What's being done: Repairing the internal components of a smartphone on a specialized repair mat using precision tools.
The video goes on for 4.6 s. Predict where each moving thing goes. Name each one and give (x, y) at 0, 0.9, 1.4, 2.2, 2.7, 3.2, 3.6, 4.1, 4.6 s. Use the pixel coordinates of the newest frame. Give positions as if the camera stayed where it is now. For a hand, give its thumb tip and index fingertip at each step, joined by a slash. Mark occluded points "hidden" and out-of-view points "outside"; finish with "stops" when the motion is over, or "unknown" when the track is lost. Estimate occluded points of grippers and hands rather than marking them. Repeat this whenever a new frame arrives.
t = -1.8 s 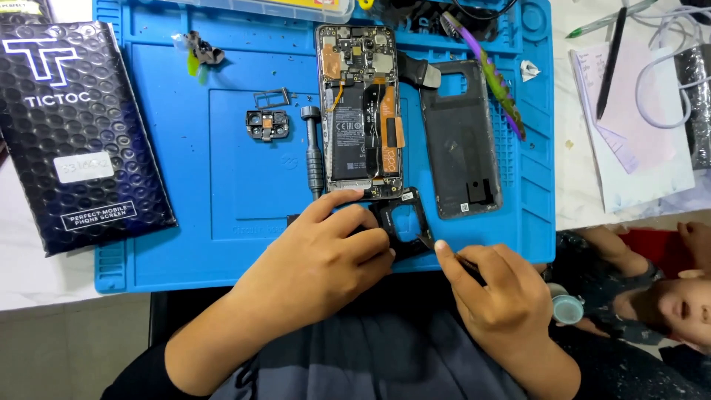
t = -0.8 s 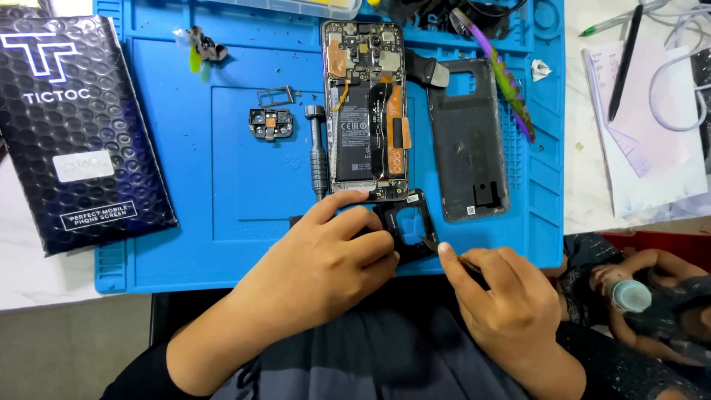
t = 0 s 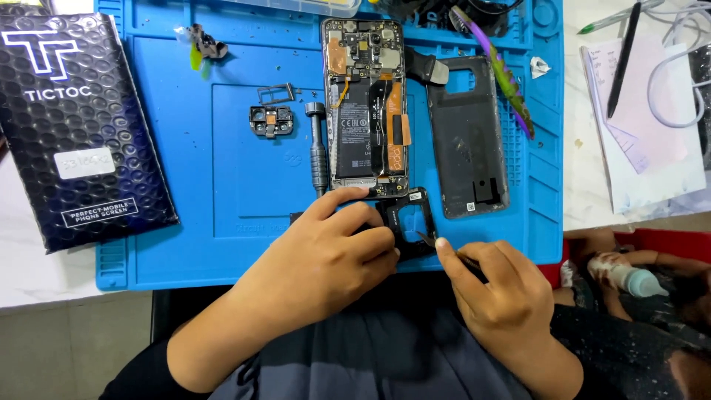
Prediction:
black motherboard cover with camera cutout: (393, 229) (398, 227) (398, 226) (398, 223) (399, 222) (399, 223) (392, 226) (399, 232) (377, 268)
thin dark metal precision tool: (465, 262) (471, 267) (471, 265) (480, 260) (477, 256) (488, 242) (455, 262) (471, 285) (504, 320)
left hand: (398, 253)/(381, 262) (395, 258)/(388, 266) (399, 259)/(391, 264) (400, 253)/(389, 260) (399, 250)/(391, 257) (396, 249)/(394, 255) (393, 252)/(405, 245) (394, 255)/(414, 243) (396, 286)/(401, 189)
right hand: (460, 247)/(436, 242) (465, 251)/(447, 243) (467, 250)/(447, 240) (469, 254)/(453, 243) (467, 247)/(450, 236) (481, 244)/(478, 218) (434, 257)/(438, 238) (427, 278)/(433, 272) (457, 297)/(445, 294)

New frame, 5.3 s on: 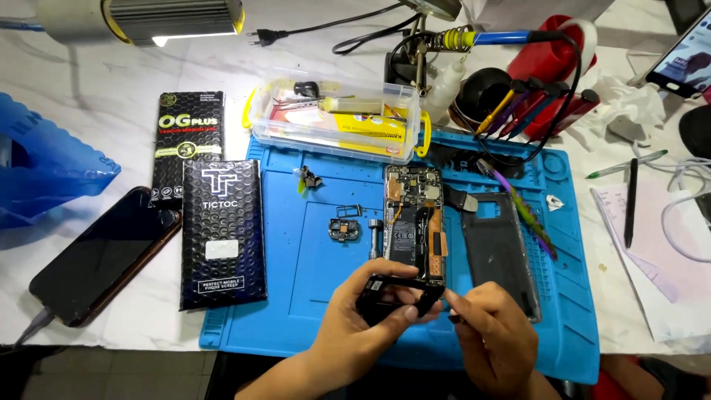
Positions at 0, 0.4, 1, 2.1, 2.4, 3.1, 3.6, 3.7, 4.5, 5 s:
black motherboard cover with camera cutout: (391, 296) (396, 302) (386, 307) (374, 291) (375, 285) (377, 287) (382, 281) stops
thin dark metal precision tool: (455, 318) (486, 369) (474, 345) (447, 328) (459, 326) (430, 317) stops
left hand: (413, 311)/(415, 277) (422, 324)/(399, 272) (398, 318)/(378, 292) (397, 306)/(383, 284) (400, 301)/(378, 286) (395, 302)/(395, 290) (396, 298)/(392, 284) stops
right hand: (460, 320)/(451, 294) (486, 364)/(488, 353) (449, 349)/(446, 336) (449, 340)/(449, 316) (457, 338)/(467, 310) (428, 331)/(432, 302) (431, 326)/(427, 304) stops

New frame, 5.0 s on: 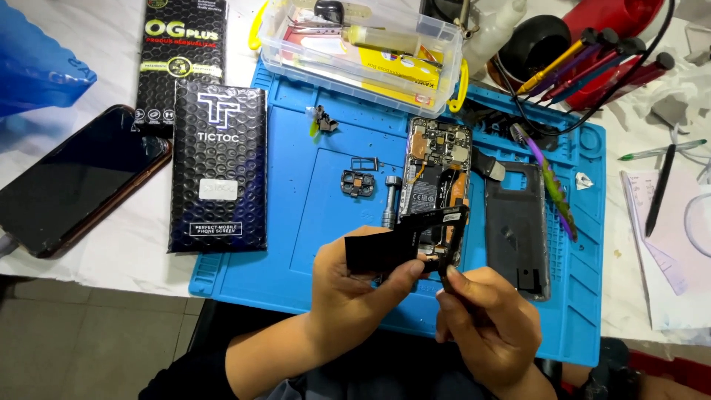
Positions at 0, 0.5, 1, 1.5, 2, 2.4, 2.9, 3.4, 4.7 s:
thin dark metal precision tool: (450, 289) (451, 289) (450, 289) (469, 301) (461, 296) (457, 296) (457, 295) (456, 296) (451, 287)
left hand: (417, 263)/(413, 254) (418, 263)/(414, 254) (420, 263)/(409, 270) (425, 265)/(417, 271) (423, 266)/(415, 260) (422, 266)/(414, 257) (423, 265)/(415, 254) (421, 268)/(411, 257) (422, 266)/(422, 240)
right hand: (447, 297)/(448, 276) (447, 292)/(447, 274) (445, 293)/(448, 275) (460, 298)/(466, 277) (453, 294)/(462, 276) (448, 297)/(450, 285) (448, 297)/(452, 282) (449, 299)/(452, 284) (453, 294)/(453, 272)

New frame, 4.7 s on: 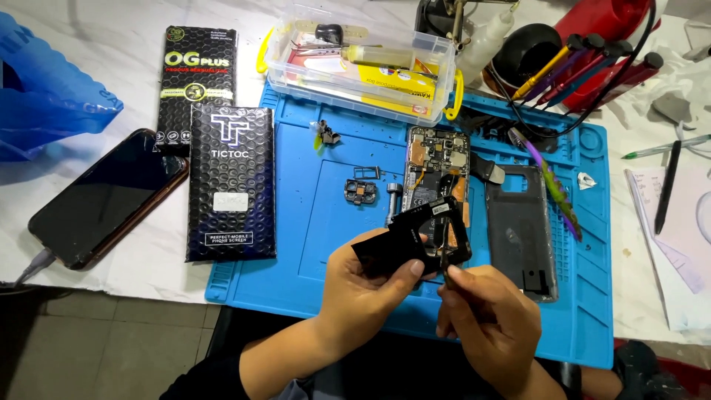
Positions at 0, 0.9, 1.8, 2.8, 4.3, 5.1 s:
black motherboard cover with camera cutout: (408, 242) (409, 245) (414, 256) (419, 270) (416, 253) (419, 253)
left hand: (421, 265)/(421, 241) (421, 263)/(421, 266) (416, 264)/(420, 257) (416, 267)/(426, 254) (422, 272)/(404, 254) (432, 275)/(414, 263)

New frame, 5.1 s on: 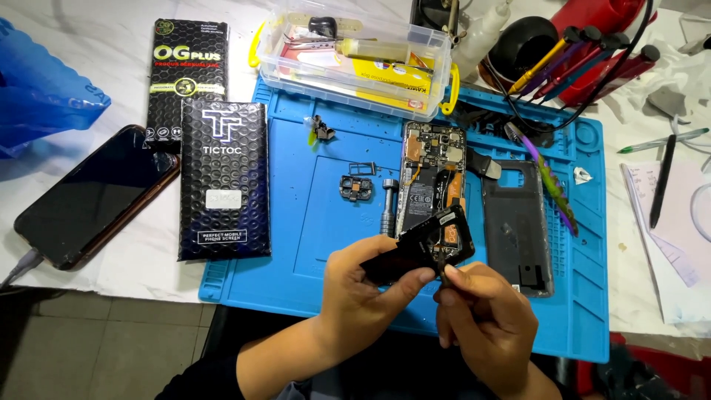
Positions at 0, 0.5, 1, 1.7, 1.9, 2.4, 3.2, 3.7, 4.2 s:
black motherboard cover with camera cutout: (416, 250) (421, 254) (411, 246) (388, 237) (381, 235) (415, 253) (421, 252) stops
left hand: (428, 273)/(411, 260) (415, 263)/(428, 250) (416, 262)/(403, 255) (391, 247)/(376, 244) (381, 244)/(365, 243) (415, 259)/(413, 263) (427, 267)/(419, 262) (427, 266)/(403, 271) (422, 262)/(414, 263)
right hand: (449, 292)/(447, 271) (454, 297)/(452, 273) (456, 290)/(460, 268) (430, 300)/(431, 279) (434, 301)/(437, 267) (448, 293)/(452, 266) (449, 293)/(447, 269) stops

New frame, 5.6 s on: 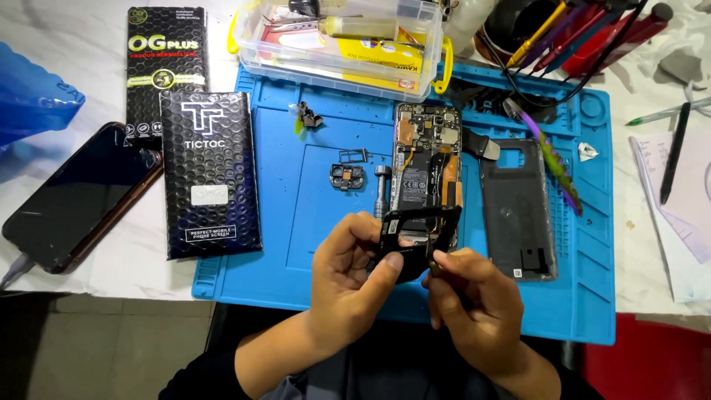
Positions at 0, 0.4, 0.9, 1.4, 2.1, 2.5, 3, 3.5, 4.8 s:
left hand: (395, 254)/(384, 253) (405, 260)/(389, 253) (400, 258)/(388, 260) (401, 258)/(388, 257) (406, 258)/(386, 268) (411, 258)/(394, 266) (417, 261)/(395, 272) (411, 260)/(397, 267) (411, 262)/(384, 274)

